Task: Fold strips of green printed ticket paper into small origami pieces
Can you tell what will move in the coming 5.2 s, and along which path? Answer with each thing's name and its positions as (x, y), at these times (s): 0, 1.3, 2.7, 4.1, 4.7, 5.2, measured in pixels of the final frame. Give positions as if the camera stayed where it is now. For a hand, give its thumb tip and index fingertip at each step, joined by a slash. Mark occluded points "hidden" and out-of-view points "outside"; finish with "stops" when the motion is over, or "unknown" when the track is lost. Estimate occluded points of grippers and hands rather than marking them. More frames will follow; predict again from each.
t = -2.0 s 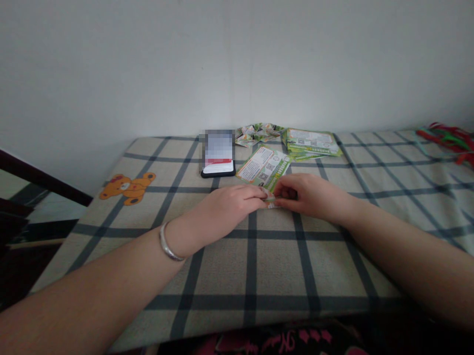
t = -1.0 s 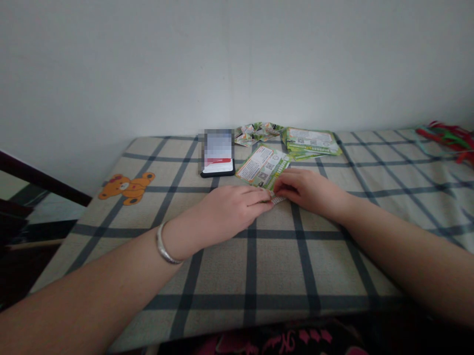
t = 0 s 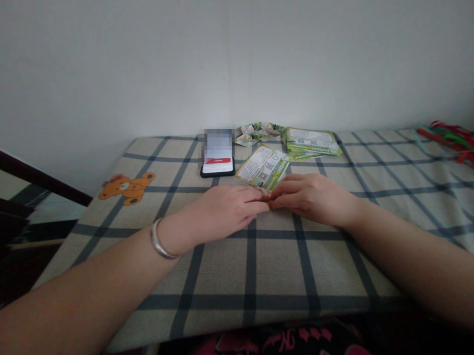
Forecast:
folded green printed paper piece: (268, 198) (268, 200) (266, 201) (258, 200) (264, 200) (260, 197)
left hand: (255, 214)/(268, 210) (250, 216)/(259, 216) (236, 213)/(245, 224) (256, 211)/(262, 187) (259, 206)/(270, 195) (254, 202)/(267, 186)
right hand: (280, 207)/(271, 212) (297, 197)/(289, 204) (301, 196)/(294, 201) (278, 200)/(276, 199) stops

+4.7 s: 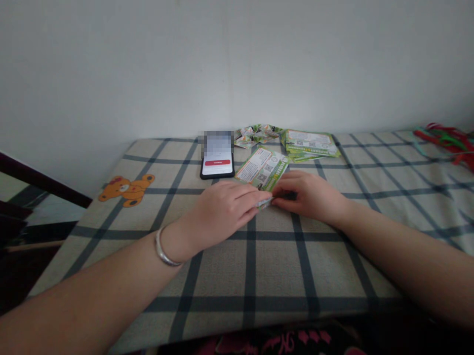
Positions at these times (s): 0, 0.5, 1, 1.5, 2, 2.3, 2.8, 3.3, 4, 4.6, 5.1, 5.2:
folded green printed paper piece: (263, 202) (260, 199) (258, 198) (257, 201) (251, 197) (251, 193) (252, 193) (254, 197) (260, 200) stops
left hand: (259, 208)/(269, 197) (253, 204)/(266, 188) (256, 205)/(259, 194) (258, 207)/(256, 199) (258, 202)/(254, 194) (261, 197)/(255, 193) (258, 196)/(252, 193) (255, 201)/(253, 200) (257, 204)/(250, 209) stops
right hand: (275, 202)/(273, 200) (274, 201)/(272, 200) (271, 202)/(272, 198) (270, 201)/(271, 198) (274, 196)/(277, 190) (276, 196)/(277, 190) (277, 194)/(274, 190) (273, 197)/(272, 194) (270, 197)/(271, 200) stops

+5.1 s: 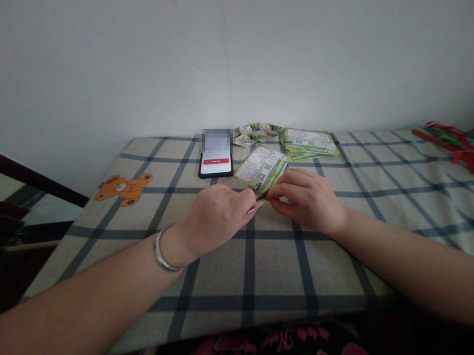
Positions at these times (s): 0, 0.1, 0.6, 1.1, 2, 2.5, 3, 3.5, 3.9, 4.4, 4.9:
folded green printed paper piece: (259, 202) (259, 202) (259, 200) (258, 198) (258, 197) (258, 195) (252, 190) (253, 189) (256, 182) stops
left hand: (256, 204)/(246, 210) (257, 204)/(246, 210) (255, 203)/(244, 210) (256, 200)/(245, 204) (255, 200)/(250, 202) (253, 196)/(250, 200) (250, 194)/(246, 193) (252, 196)/(248, 193) (251, 191)/(246, 195) (248, 193)/(243, 197) (256, 199)/(251, 196)
right hand: (271, 197)/(271, 198) (271, 197)/(269, 199) (272, 196)/(272, 194) (271, 192)/(275, 190) (270, 200)/(269, 200) (272, 199)/(272, 199) (273, 188)/(272, 190) (270, 189)/(269, 190) (275, 177)/(277, 181) (275, 178)/(280, 178) (265, 195)/(257, 188)

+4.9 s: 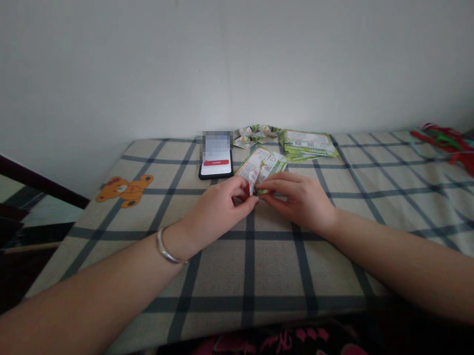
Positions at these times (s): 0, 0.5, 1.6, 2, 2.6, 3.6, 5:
folded green printed paper piece: (256, 182) (256, 186) (256, 193) (258, 198) (257, 192) (252, 192) (253, 196)
right hand: (265, 196)/(257, 190) (260, 205)/(254, 188) (268, 195)/(269, 195) (263, 200)/(268, 199) (267, 192)/(266, 183) (271, 194)/(272, 195) (265, 198)/(264, 195)

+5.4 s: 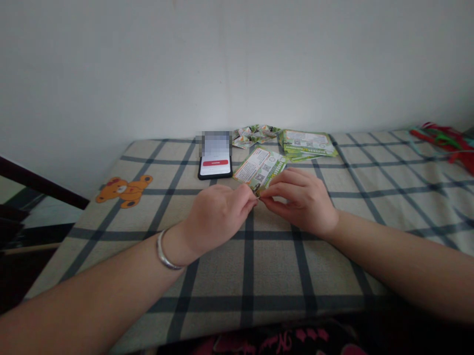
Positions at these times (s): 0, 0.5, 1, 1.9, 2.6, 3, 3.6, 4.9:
right hand: (264, 199)/(264, 200) (265, 198)/(265, 198) (266, 197)/(267, 196) (265, 196)/(266, 197) (267, 195)/(268, 196) (266, 197)/(265, 198) (271, 189)/(275, 192) (270, 195)/(269, 199)

